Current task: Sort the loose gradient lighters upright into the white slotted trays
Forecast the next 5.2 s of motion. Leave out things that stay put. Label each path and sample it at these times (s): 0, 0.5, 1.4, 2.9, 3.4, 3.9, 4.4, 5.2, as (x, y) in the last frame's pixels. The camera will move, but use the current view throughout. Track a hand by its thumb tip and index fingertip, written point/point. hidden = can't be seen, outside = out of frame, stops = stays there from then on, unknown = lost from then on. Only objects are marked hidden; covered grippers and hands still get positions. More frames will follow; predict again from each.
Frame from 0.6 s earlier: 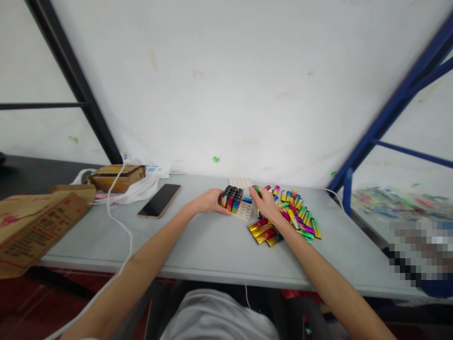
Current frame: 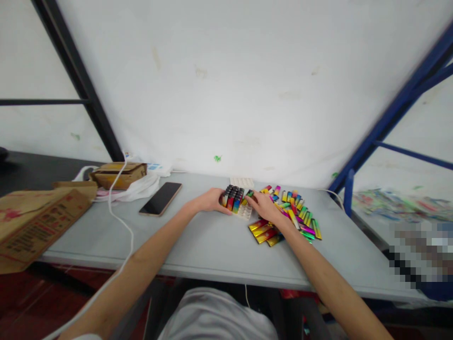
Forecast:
gold gradient lighter: hidden hidden (255, 203) (258, 195) (258, 191) (247, 200) (245, 201) (235, 198)
left hand: (232, 215)/(228, 202) (232, 215)/(228, 203) (232, 215)/(229, 203) (232, 215)/(230, 201) (232, 215)/(231, 201) (232, 215)/(231, 201) (232, 215)/(230, 201) (221, 212)/(218, 202)
right hand: (245, 197)/(249, 202) (245, 201)/(250, 205) (255, 207)/(253, 200) (255, 190)/(260, 202) (252, 188)/(255, 197) (244, 199)/(251, 207) (245, 198)/(251, 207) (251, 197)/(249, 197)

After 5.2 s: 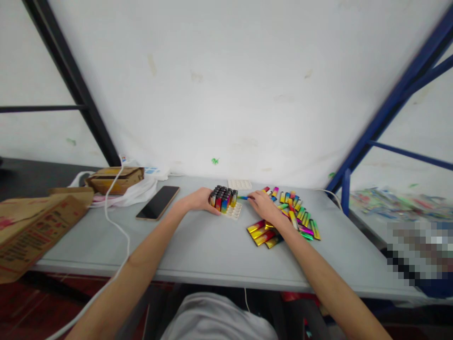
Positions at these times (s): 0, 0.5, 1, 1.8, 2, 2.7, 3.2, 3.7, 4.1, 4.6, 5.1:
white slotted tray of lighters: (226, 203) (235, 204) stops
gold gradient lighter: (234, 200) (244, 200) (246, 201) (246, 201) (246, 200) hidden hidden hidden hidden hidden hidden
blue-gold gradient lighter: (243, 198) (255, 187) (262, 188) (257, 194) (257, 193) (247, 201) stops
left hand: (220, 215)/(216, 205) (233, 216)/(227, 205) (236, 217)/(229, 206) (236, 217)/(231, 205) stops
right hand: (249, 199)/(247, 199) (263, 180)/(261, 185) (262, 179)/(262, 189) (257, 182)/(253, 198) (258, 182)/(251, 193) (244, 199)/(248, 199) (243, 203)/(246, 202) (245, 201)/(248, 200) (258, 188)/(260, 197) (270, 195)/(270, 195) (272, 194)/(272, 191)

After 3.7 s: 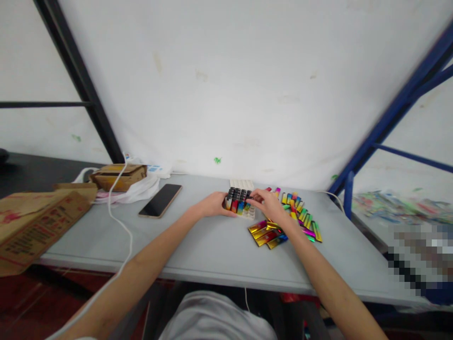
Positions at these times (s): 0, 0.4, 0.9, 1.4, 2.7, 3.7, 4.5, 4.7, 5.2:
purple-gold gradient lighter: hidden hidden hidden (273, 194) (263, 184) (266, 188) (263, 196) (264, 195) (258, 197)
right hand: (247, 201)/(249, 201) (260, 189)/(262, 197) (271, 196)/(272, 196) (273, 195)/(273, 191) (260, 187)/(260, 184) (259, 183)/(263, 194) (258, 191)/(263, 201) (261, 191)/(264, 201) unknown

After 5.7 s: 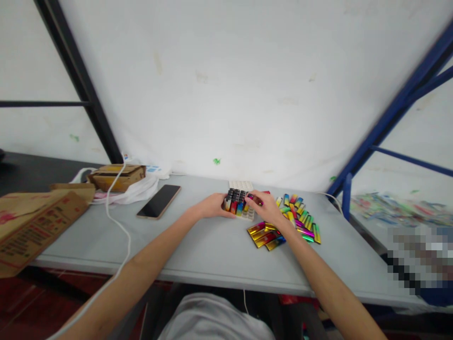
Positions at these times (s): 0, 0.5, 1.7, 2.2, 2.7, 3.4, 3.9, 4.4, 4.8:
blue gradient lighter: hidden hidden (276, 188) (265, 193) (260, 191) (247, 206) (245, 209) stops
pink-gold gradient lighter: hidden hidden hidden hidden hidden hidden hidden (259, 199) (264, 189)
right hand: (246, 200)/(247, 202) (245, 205)/(246, 200) (273, 186)/(273, 186) (258, 188)/(263, 201) (255, 189)/(253, 196) (244, 206)/(245, 203) (248, 202)/(249, 203) (257, 202)/(254, 195) (263, 189)/(260, 187)

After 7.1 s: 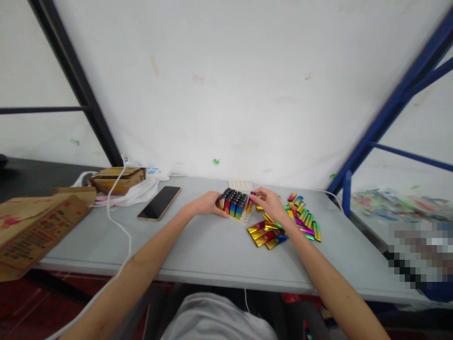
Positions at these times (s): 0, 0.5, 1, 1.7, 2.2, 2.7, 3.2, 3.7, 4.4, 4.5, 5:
silver-gold gradient lighter: hidden hidden (269, 203) (268, 192) (262, 195) (261, 194) (252, 202) (250, 203) stops
right hand: (249, 196)/(251, 197) (248, 203)/(250, 203) (264, 210)/(265, 210) (263, 185)/(266, 195) (260, 184)/(263, 200) (261, 182)/(255, 195) (250, 193)/(253, 197) (246, 203)/(253, 201) (250, 198)/(253, 197) (258, 190)/(258, 192) (261, 205)/(258, 201)

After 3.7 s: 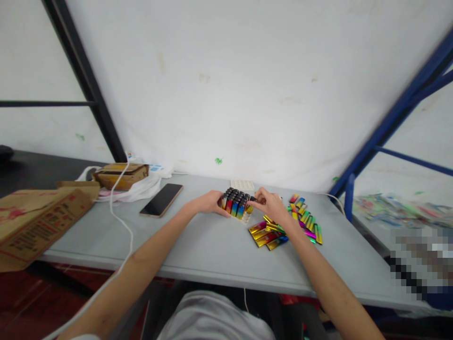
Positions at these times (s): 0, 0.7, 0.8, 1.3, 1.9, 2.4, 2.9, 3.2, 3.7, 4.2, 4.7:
silver-gold gradient lighter: hidden hidden hidden (264, 201) (261, 206) (263, 191) (264, 188) (263, 196) (263, 195) (264, 192) (253, 203)
right hand: (248, 203)/(255, 201) (252, 198)/(255, 197) (260, 190)/(260, 192) (262, 205)/(260, 202) (262, 207)/(261, 207) (264, 189)/(264, 190) (261, 184)/(259, 189) (261, 185)/(264, 202) (262, 184)/(264, 201) (266, 181)/(258, 196) (250, 196)/(254, 200)

